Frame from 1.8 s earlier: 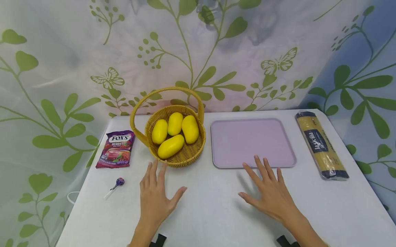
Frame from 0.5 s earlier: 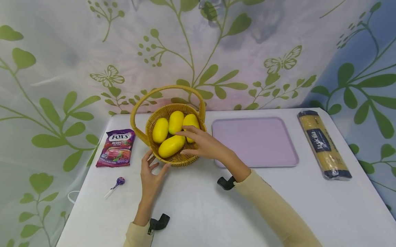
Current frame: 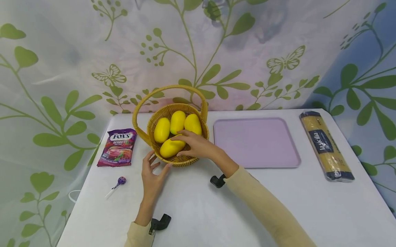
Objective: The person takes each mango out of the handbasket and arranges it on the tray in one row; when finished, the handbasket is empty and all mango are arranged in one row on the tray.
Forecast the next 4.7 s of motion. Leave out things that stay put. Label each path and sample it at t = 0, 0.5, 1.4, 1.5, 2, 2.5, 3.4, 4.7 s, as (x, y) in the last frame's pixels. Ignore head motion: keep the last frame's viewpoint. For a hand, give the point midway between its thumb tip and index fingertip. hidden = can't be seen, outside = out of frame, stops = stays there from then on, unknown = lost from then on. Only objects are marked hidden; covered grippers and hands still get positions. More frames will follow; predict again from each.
yellow mango: (173, 146) (172, 147) (172, 148) (172, 147) (173, 143) (185, 136) (232, 132) (230, 135)
right hand: (177, 148) (174, 149) (175, 148) (175, 148) (177, 144) (190, 137) (236, 134) (235, 138)

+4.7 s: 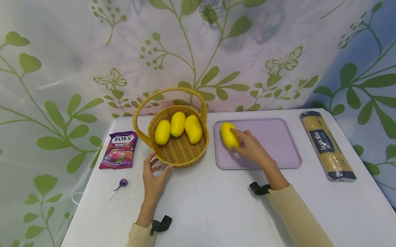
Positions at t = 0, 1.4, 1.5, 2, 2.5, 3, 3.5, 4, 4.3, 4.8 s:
yellow mango: (193, 129) (193, 129) (193, 129) (193, 129) (190, 130) (188, 134) (187, 139) (186, 139) (186, 138) (189, 137)
right hand: (235, 139) (219, 135) (213, 135) (185, 137) (182, 134) (184, 137) (185, 143) (185, 143) (186, 143) (189, 142)

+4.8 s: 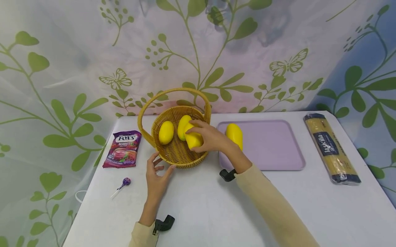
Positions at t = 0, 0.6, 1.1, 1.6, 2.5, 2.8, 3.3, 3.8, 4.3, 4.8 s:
yellow mango: (194, 137) (207, 132) (232, 126) (253, 129) (250, 137) stops
right hand: (192, 142) (208, 141) (234, 136) (254, 136) (251, 144) (249, 144) (247, 142) (247, 141) (225, 136) (198, 145)

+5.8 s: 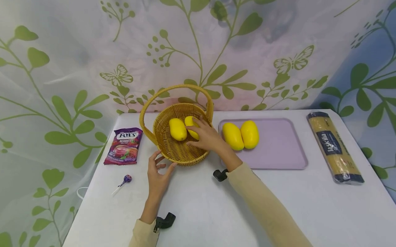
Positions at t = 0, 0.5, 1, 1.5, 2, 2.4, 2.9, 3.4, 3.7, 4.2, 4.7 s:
yellow mango: (193, 128) (190, 132) (188, 134) (186, 135) (185, 135) (186, 133) (186, 131) (195, 127) (208, 126) (236, 119) (259, 121)
right hand: (189, 136) (189, 138) (188, 139) (186, 140) (185, 141) (185, 139) (186, 138) (195, 134) (208, 133) (236, 128) (259, 127)

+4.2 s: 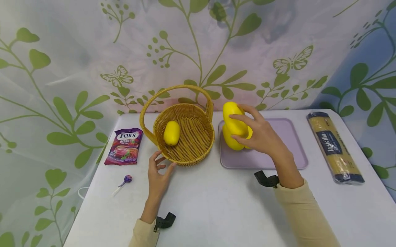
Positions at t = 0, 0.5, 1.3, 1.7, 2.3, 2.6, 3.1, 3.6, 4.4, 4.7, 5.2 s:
yellow mango: (235, 119) (259, 121) (269, 128) (267, 130) stops
right hand: (235, 128) (259, 127) (269, 133) (267, 135) (265, 135) (265, 134) (259, 128) (239, 132) (210, 144) (199, 141) (183, 137)

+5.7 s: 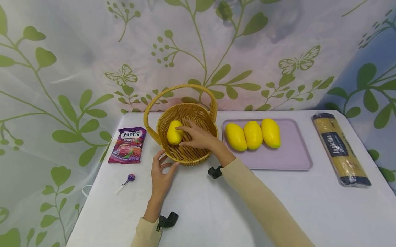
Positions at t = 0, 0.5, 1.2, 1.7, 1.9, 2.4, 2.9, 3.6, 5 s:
yellow mango: (174, 132) (174, 132) (174, 140) (175, 142) (176, 143) (182, 138) (189, 133) (213, 126) (282, 119)
right hand: (180, 137) (178, 139) (177, 146) (178, 148) (180, 147) (185, 143) (194, 140) (219, 135) (285, 127)

